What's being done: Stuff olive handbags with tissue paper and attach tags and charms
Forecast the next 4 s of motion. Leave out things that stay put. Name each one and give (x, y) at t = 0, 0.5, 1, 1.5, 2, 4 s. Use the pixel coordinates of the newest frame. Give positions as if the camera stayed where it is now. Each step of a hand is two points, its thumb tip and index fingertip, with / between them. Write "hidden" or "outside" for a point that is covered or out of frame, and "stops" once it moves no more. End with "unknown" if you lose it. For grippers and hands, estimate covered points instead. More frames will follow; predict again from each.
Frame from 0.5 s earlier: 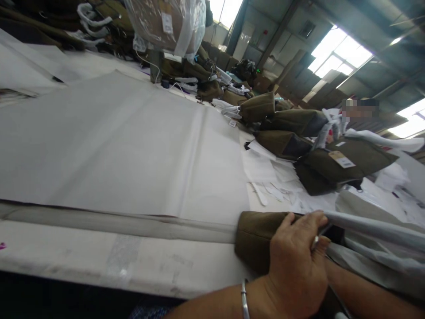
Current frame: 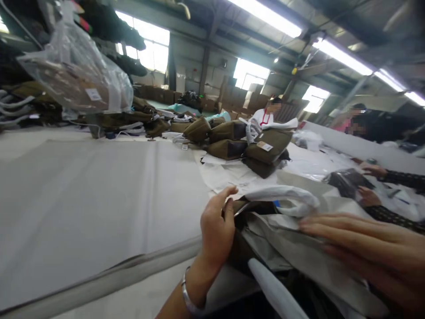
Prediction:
olive handbag with wrapped handles: (272, 257) (268, 275) (290, 281) (289, 264) (289, 264) (280, 247)
crumpled stuffing paper: (312, 239) (378, 270) (375, 237) (402, 236) (371, 227) hidden
left hand: (232, 202)/(237, 191) outside (317, 220)/(315, 212) (344, 264)/(345, 206) (317, 231)/(328, 190) unknown

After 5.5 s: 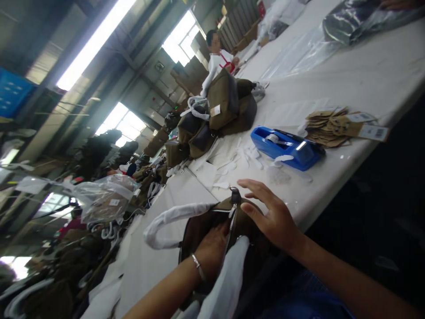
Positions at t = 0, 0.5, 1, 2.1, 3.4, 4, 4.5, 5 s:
olive handbag with wrapped handles: (222, 248) (217, 281) (219, 271) (212, 249) (199, 302) (189, 297) (177, 271) (167, 249)
left hand: (241, 247)/(247, 229) (232, 223)/(228, 245) (201, 253)/(196, 261) (151, 250)/(157, 238) (149, 265)/(151, 229) (114, 248)/(146, 237) unknown
right hand: (242, 204)/(237, 186) (225, 203)/(226, 203) (243, 186)/(250, 191) (256, 179)/(261, 157) (195, 238)/(197, 218) (223, 224)/(205, 211) (238, 163)/(239, 160) (232, 156)/(232, 158)

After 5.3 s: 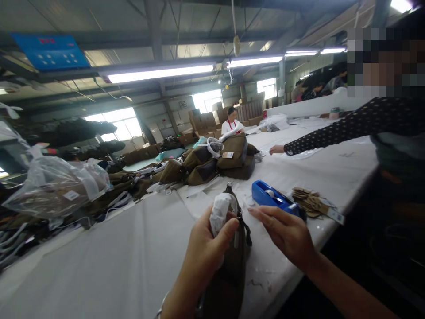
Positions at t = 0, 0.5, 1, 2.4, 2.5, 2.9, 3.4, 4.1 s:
olive handbag with wrapped handles: (229, 261) (240, 280) (247, 296) outside outside outside (239, 296) (246, 269)
white paper handle strip: (252, 211) (255, 239) (239, 219) (256, 218) (260, 218) (256, 221) (236, 216) (234, 192)
left hand: (238, 218)/(233, 219) (254, 232)/(246, 221) (239, 218)/(238, 206) (253, 230)/(257, 218) (258, 241)/(267, 226) (260, 230)/(249, 206) (222, 204)/(214, 192) (230, 201)/(225, 197)
right hand: (264, 222)/(251, 211) (270, 246)/(263, 253) (252, 230)/(252, 245) (264, 222)/(258, 224) (262, 223)/(256, 223) (263, 225)/(264, 210) (267, 231)/(254, 229) (244, 198)/(242, 189)

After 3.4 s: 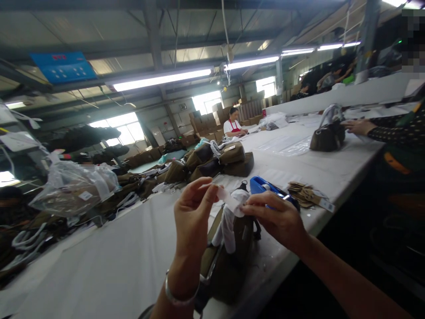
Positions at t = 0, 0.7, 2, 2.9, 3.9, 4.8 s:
olive handbag with wrapped handles: (231, 257) (240, 245) (220, 220) stops
white paper handle strip: (230, 201) (230, 184) (212, 195) stops
dark brown bag charm: (256, 229) hidden (253, 237) (248, 227) stops
left hand: (215, 187)/(210, 180) (225, 190)/(222, 188) (247, 227)/(242, 221) (238, 221)/(233, 214) (255, 247)/(260, 252) (248, 230)/(240, 223)
right hand: (254, 210)/(242, 208) (237, 187)/(236, 180) (265, 230)/(256, 226) (267, 216)/(263, 216) (287, 227)/(284, 229) (270, 221)/(268, 219)

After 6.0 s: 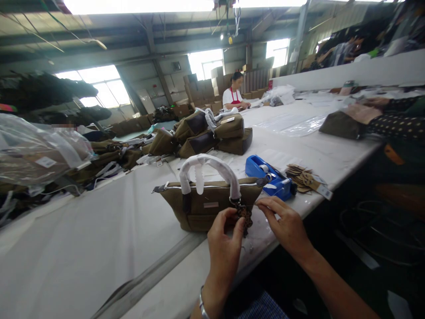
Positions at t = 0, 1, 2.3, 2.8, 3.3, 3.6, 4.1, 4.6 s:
left hand: (241, 219)/(238, 213) (239, 213)/(241, 201) (233, 215)/(233, 207) (236, 219)/(236, 210) (234, 205)/(234, 200) (234, 205)/(233, 203) (227, 208)/(225, 208) (223, 207)/(223, 201)
right hand: (261, 205)/(256, 204) (244, 212)/(238, 207) (244, 210)/(242, 214) (241, 206)/(238, 211) (239, 208)/(237, 206) (239, 208)/(238, 207) (253, 204)/(250, 199) (271, 214)/(263, 206)

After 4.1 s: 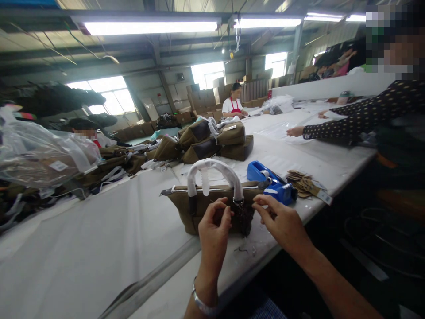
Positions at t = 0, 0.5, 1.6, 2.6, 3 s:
left hand: (231, 208)/(229, 209) (228, 206)/(227, 202) (241, 212)/(245, 211) (251, 220)/(250, 209) (249, 220)/(251, 216)
right hand: (255, 205)/(253, 201) (272, 213)/(265, 207) (275, 206)/(273, 203) (255, 217)/(256, 215) (252, 220)/(253, 222)

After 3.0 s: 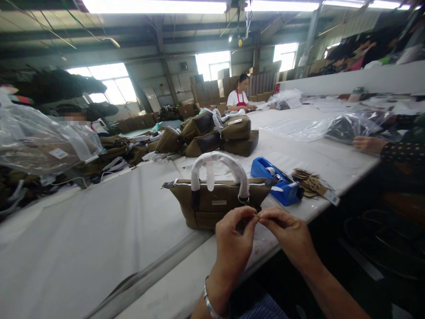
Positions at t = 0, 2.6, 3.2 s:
dark brown bag charm: hidden (239, 211) (251, 228)
small white tissue sheet: hidden (254, 143) (300, 253)
left hand: (255, 219)/(257, 215) (243, 210)/(248, 221) (251, 213)/(252, 223)
right hand: (258, 219)/(259, 221) (271, 128)/(268, 130) (296, 230)/(292, 229)

